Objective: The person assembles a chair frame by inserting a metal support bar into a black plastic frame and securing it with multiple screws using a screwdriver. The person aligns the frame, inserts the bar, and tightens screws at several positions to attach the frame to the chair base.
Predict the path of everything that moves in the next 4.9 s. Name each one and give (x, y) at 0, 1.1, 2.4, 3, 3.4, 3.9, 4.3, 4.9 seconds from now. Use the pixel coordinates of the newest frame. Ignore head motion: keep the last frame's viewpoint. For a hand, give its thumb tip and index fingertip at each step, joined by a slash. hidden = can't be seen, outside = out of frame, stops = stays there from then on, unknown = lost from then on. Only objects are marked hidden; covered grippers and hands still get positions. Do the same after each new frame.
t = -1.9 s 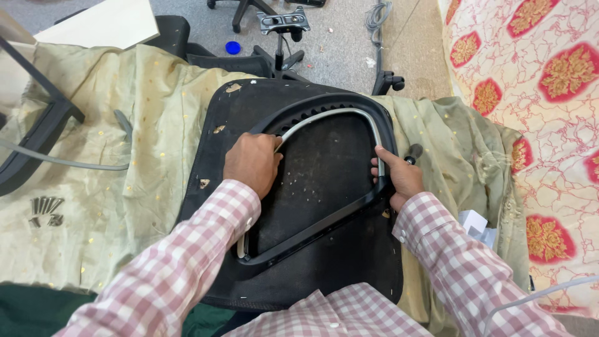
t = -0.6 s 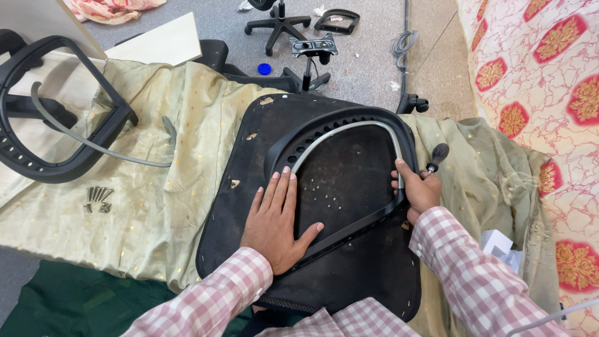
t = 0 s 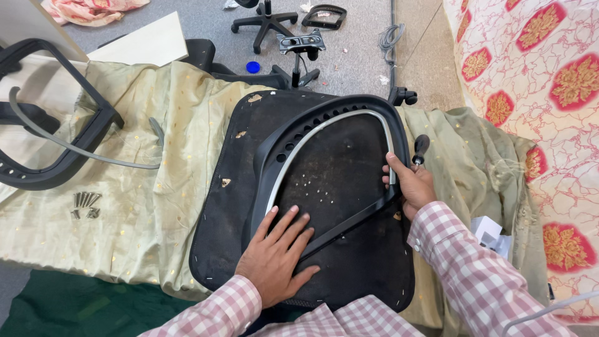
black plastic armrest frame: (326, 180) (285, 126) (327, 197) (334, 189) (319, 192) stops
black-handled screwdriver: (419, 155) (441, 106) (408, 207) (407, 208) (405, 188) (414, 201) (425, 224) (430, 226)
left hand: (317, 267)/(308, 227) (267, 219)/(268, 194) (269, 238)/(272, 224) (291, 210)/(291, 195) (366, 244)/(366, 244) (345, 237)/(347, 229) (336, 213)/(335, 205) (324, 207)/(328, 201)
right hand: (388, 156)/(389, 163) (407, 110)/(401, 121) (376, 208)/(382, 221) (394, 219)/(384, 234) (388, 221)/(377, 222) (365, 218)/(360, 215) (378, 218)/(385, 207) (384, 226)/(391, 215)

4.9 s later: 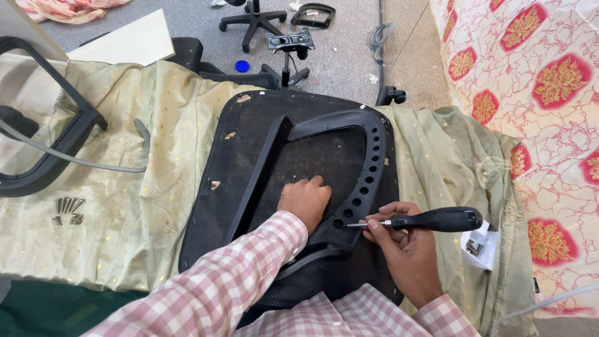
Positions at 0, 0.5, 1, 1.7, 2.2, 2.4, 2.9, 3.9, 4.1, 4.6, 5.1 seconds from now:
black-handled screwdriver: (419, 221) (416, 212) (407, 205) (397, 197) (402, 213) (400, 210) (396, 193) (388, 185) (396, 191) (409, 199) (400, 198)
small screw: hidden (336, 212) (330, 209) (322, 210) (321, 209) (320, 208) (321, 211) (324, 230) (328, 227) (335, 222) (328, 224)
left hand: (314, 205)/(318, 199) (336, 210)/(336, 203) (323, 210)/(330, 206) (319, 208)/(323, 211) (317, 207)/(321, 205) (316, 206)/(322, 207) (318, 214)/(320, 211) (323, 234)/(327, 211) (326, 233)/(325, 214) (328, 228)/(329, 212) (324, 231)/(324, 217)
right hand: (374, 222)/(381, 211) (372, 211)/(377, 206) (365, 206)/(370, 201) (353, 204)/(360, 201) (354, 209)/(361, 209) (354, 208)/(360, 207) (351, 201)/(358, 201) (355, 207)/(358, 194) (361, 205)/(364, 193) (369, 205)/(380, 190) (366, 204)/(372, 194)

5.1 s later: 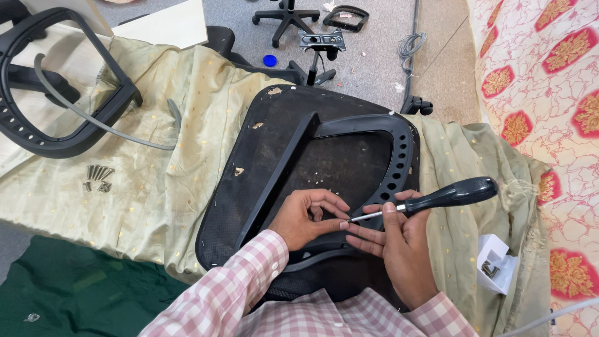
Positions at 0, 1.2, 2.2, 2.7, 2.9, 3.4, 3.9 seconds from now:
black-handled screwdriver: (426, 202) (427, 194) (419, 192) (424, 190) (423, 190) (420, 191) (417, 204)
right hand: (391, 204)/(397, 196) (382, 202)/(395, 192) (372, 215)/(371, 208) (379, 210)/(378, 203) (378, 208)/(377, 200) (380, 206)/(367, 194) (377, 214)/(365, 203)

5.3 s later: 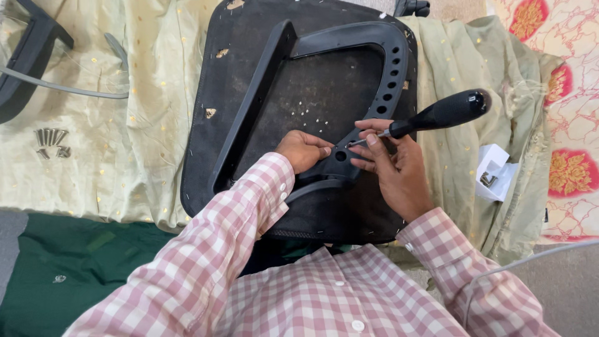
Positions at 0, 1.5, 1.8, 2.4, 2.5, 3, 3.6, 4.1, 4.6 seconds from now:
black-handled screwdriver: (419, 123) (389, 118) (388, 115) (384, 119) (383, 119) (388, 122) (406, 119) (395, 111) (392, 97)
left hand: (331, 150)/(337, 148) (333, 153)/(335, 155) (334, 155)/(336, 155) (332, 153)/(334, 154) (333, 152)/(334, 154) (334, 151)/(335, 150) (339, 159)/(337, 153) (339, 154)/(338, 156) (336, 149)/(338, 149)
right hand: (371, 135)/(360, 126) (353, 139)/(343, 130) (351, 140)/(341, 132) (349, 141)/(340, 135) (350, 141)/(341, 135) (353, 142)/(342, 135) (360, 140)/(356, 124) (372, 126)/(376, 109) (380, 107)/(415, 54)

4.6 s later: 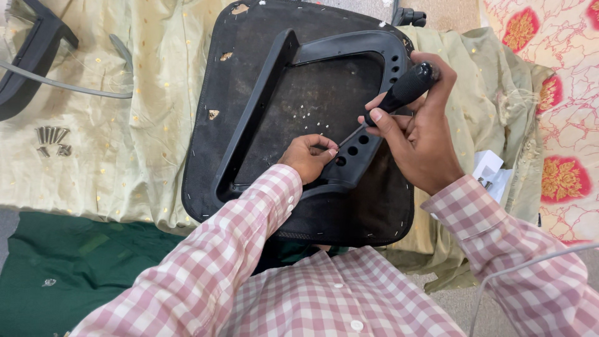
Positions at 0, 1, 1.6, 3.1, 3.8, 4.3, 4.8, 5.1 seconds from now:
black-handled screwdriver: (391, 103) (390, 102) (376, 101) (359, 107) (369, 112) (371, 111) (374, 110) (378, 109)
right hand: (379, 112)/(415, 61) (375, 114)/(411, 62) (358, 118)/(394, 65) (344, 128)/(362, 72) (351, 133)/(372, 79) (353, 131)/(376, 77) (357, 128)/(381, 75) (359, 128)/(385, 74)

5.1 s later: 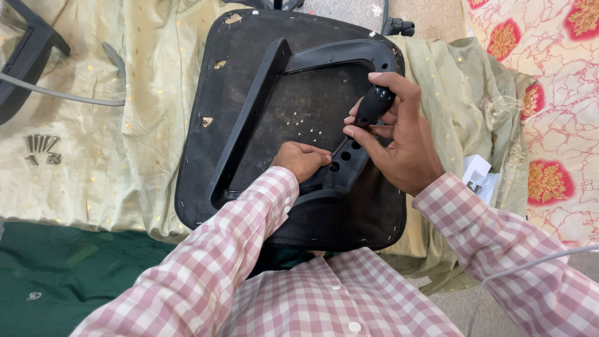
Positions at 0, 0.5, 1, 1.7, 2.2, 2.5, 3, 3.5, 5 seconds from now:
black-handled screwdriver: (369, 112) (378, 112) (381, 114) (364, 119) (355, 122) (314, 138) (307, 133) (298, 131) (323, 151)
right hand: (351, 131)/(375, 78) (360, 128)/(390, 76) (361, 130)/(394, 79) (346, 137)/(372, 85) (339, 141)/(352, 94) (316, 152)/(305, 121) (312, 144)/(295, 126) (299, 150)/(297, 121) (325, 167)/(331, 148)

